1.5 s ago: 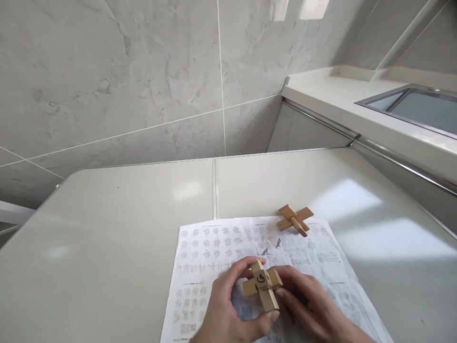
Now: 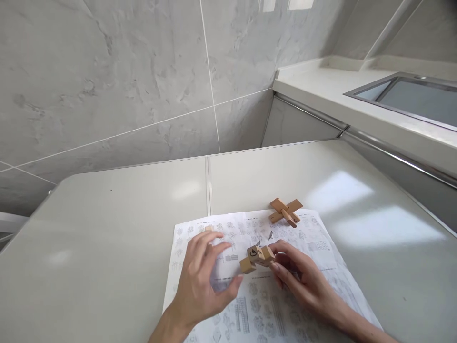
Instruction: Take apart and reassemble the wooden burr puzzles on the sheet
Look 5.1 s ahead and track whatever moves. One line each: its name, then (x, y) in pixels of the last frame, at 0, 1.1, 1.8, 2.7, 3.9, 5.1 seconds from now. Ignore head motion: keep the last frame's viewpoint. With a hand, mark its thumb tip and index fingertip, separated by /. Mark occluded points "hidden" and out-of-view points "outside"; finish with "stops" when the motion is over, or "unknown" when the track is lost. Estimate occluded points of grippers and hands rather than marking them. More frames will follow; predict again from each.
light wooden notched block, narrow waist: (207, 231) (207, 231) (207, 231) (207, 231) (218, 268) (232, 274)
light wooden notched block marked 1: (254, 253) (264, 283) (255, 287) (189, 234) (215, 271) (222, 282)
light wooden notched block marked 3: (260, 260) (258, 275) (262, 278) (256, 284) (258, 263) (251, 271)
left hand: (237, 270)/(232, 247) (247, 278)/(250, 276) (251, 291)/(249, 288) (190, 239)/(184, 255) (241, 287)/(230, 242) (248, 304)/(239, 247)
right hand: (272, 262)/(266, 263) (274, 292)/(272, 298) (261, 297)/(272, 300) (262, 292)/(267, 290) (264, 270)/(269, 274) (262, 278)/(266, 285)

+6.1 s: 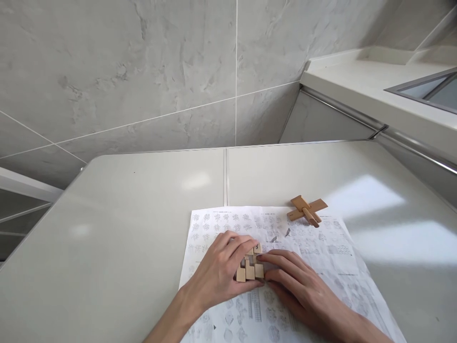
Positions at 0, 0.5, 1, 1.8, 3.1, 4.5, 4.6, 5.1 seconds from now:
light wooden notched block, narrow waist: (249, 266) (208, 224) (200, 220) stops
light wooden notched block marked 1: (241, 271) (202, 229) (193, 225) stops
light wooden notched block marked 3: (258, 263) (216, 221) (207, 217) stops
brown flat notched slat marked 1: (310, 216) (310, 216) (310, 216) (310, 216) (290, 232) (272, 281) (271, 279) (269, 267)
brown flat slotted slat marked 2: (301, 205) (301, 205) (301, 205) (301, 205) (288, 232) (271, 287) (268, 284) (267, 275)
brown flat notched slat marked 3: (315, 208) (315, 208) (315, 208) (315, 208) (289, 239) (271, 280) (272, 277) (278, 271)
left hand: (265, 287)/(265, 244) (220, 232)/(212, 208) (211, 228)/(205, 205) (266, 283)/(266, 288) (267, 269)/(263, 263) (269, 329)/(274, 251) (267, 322)/(273, 250) (272, 313)/(279, 266)
right hand: (273, 279)/(264, 283) (278, 279)/(268, 282) (280, 277)/(270, 281) (310, 221)/(299, 233) (291, 249)/(299, 277) (285, 271)/(295, 300) (287, 269)/(295, 298) (289, 264)/(292, 294)

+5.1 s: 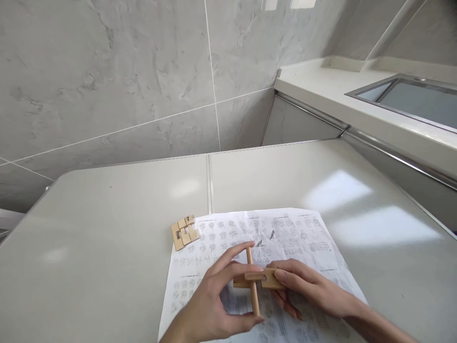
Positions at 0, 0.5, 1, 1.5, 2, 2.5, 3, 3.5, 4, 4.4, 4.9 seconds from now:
brown flat notched slat marked 1: (254, 276) (238, 278) (217, 254) (203, 266) stops
brown flat slotted slat marked 2: (253, 284) (258, 243) (256, 249) (254, 271) (255, 299) (247, 295) (245, 301) (239, 300) (243, 295) (254, 314) (240, 311)
brown flat notched slat marked 3: (263, 279) (267, 246) (264, 251) (263, 269) (263, 292) (268, 287) (268, 290) (272, 287) (278, 249) (278, 245) (275, 246)
left hand: (260, 324)/(263, 273) (249, 289)/(250, 279) (223, 252)/(223, 257) (239, 290)/(241, 246) outside/(257, 259) (258, 340)/(249, 256) (256, 341)/(253, 262) (253, 333)/(248, 263) (256, 322)/(252, 253) outside/(269, 278) (248, 315)/(264, 275)
right hand: (272, 271)/(278, 300) (277, 246)/(278, 274) (274, 252)/(279, 280) (275, 268)/(282, 297) (273, 284)/(291, 311) (281, 274)/(299, 307) (280, 280)/(297, 308) (283, 271)/(300, 297) (289, 246)/(304, 269) (289, 243)/(303, 266) (285, 243)/(299, 267)

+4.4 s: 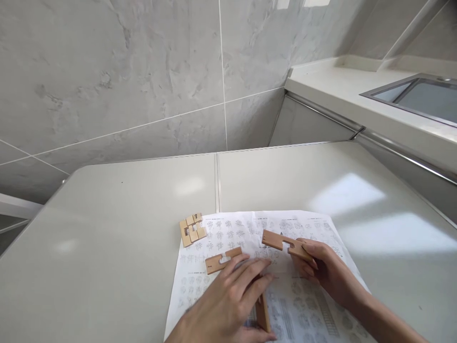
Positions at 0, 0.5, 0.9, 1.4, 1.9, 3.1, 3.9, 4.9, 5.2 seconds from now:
brown flat slotted slat marked 2: (262, 313) (246, 308) (241, 275) (237, 262) (235, 264) (239, 263) (198, 289) (193, 272) (193, 272)
brown flat notched slat marked 3: (287, 246) (283, 246) (282, 252) (264, 280) (256, 272) (243, 282) (212, 278) (203, 285) (203, 285)
left hand: outside/(277, 277) (254, 313)/(272, 274) (232, 287)/(256, 255) (231, 269)/(247, 240) (230, 289)/(246, 236) (237, 289)/(257, 266) (205, 290)/(218, 273) (170, 197)/(173, 196) (172, 198)/(175, 198)
right hand: (298, 244)/(312, 268) (294, 244)/(308, 268) (292, 247)/(309, 273) (274, 277)/(296, 294) (273, 267)/(262, 259) (273, 273)/(265, 277) stops

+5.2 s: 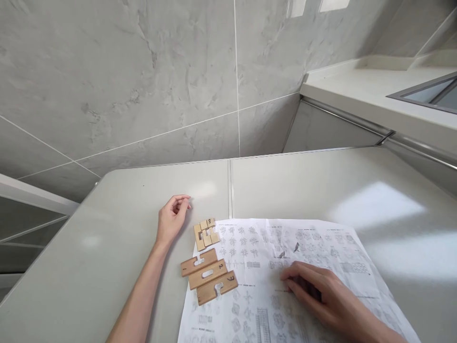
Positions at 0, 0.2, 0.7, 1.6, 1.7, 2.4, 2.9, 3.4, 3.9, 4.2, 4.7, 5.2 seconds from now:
left hand: (188, 201)/(191, 200) (189, 201)/(191, 201) (189, 201)/(191, 201) (188, 202)/(191, 202) (188, 202)/(191, 202) (188, 202)/(191, 203) (188, 202)/(191, 202) (188, 202)/(190, 202) (192, 222)/(196, 218) (215, 245)/(209, 214) (217, 246)/(210, 217) (215, 239)/(208, 218)
right hand: (289, 282)/(283, 290) (289, 282)/(283, 291) (288, 281)/(282, 290) (286, 280)/(281, 290) (286, 280)/(282, 290) (286, 282)/(281, 290) (287, 282)/(285, 293) (286, 286)/(291, 298) stops

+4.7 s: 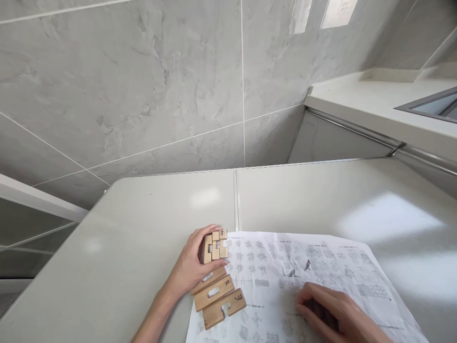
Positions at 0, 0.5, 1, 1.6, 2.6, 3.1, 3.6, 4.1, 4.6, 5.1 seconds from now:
light wooden notched block, narrow waist: (216, 246) (211, 243) (218, 255) outside (281, 276) stops
light wooden notched block marked 1: (208, 249) (205, 248) (210, 258) (294, 342) (270, 296) (284, 297) (294, 304) (298, 313) (302, 319) (303, 322)
light wooden notched block marked 3: (224, 244) (219, 240) (227, 252) outside (289, 290) (305, 284) (308, 275) (302, 302) stops
left hand: (225, 259)/(218, 228) (223, 252)/(216, 229) (233, 267)/(223, 237) outside/(316, 306) (290, 330)/(269, 270) (303, 325)/(273, 268) (313, 340)/(283, 271) (314, 342)/(284, 273) outside/(293, 283) outside/(295, 288)
right hand: (295, 303)/(303, 320) (298, 306)/(304, 321) (298, 305)/(303, 320) (321, 267)/(326, 289) (300, 319)/(289, 301) (304, 298)/(304, 298) (326, 277)/(303, 272) (319, 304)/(307, 306) (317, 302)/(306, 304) (314, 302)/(307, 303)

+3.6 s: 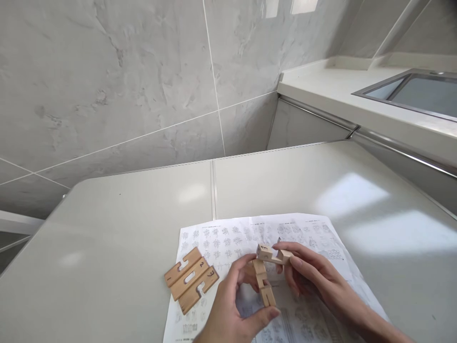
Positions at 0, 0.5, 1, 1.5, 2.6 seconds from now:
light wooden notched block marked 1: (264, 284) (268, 292) (271, 297) (271, 299) (274, 305)
light wooden notched block marked 3: (274, 255) (268, 282) (267, 280) (267, 283) (269, 289)
left hand: (278, 313)/(255, 256) (280, 314)/(257, 257) (286, 327)/(264, 265) (286, 332)/(265, 269) (286, 339)/(267, 276)
right hand: (289, 255)/(272, 254) (282, 281)/(275, 284) (281, 278)/(274, 282) (278, 280)/(275, 281) (278, 285)/(276, 291)

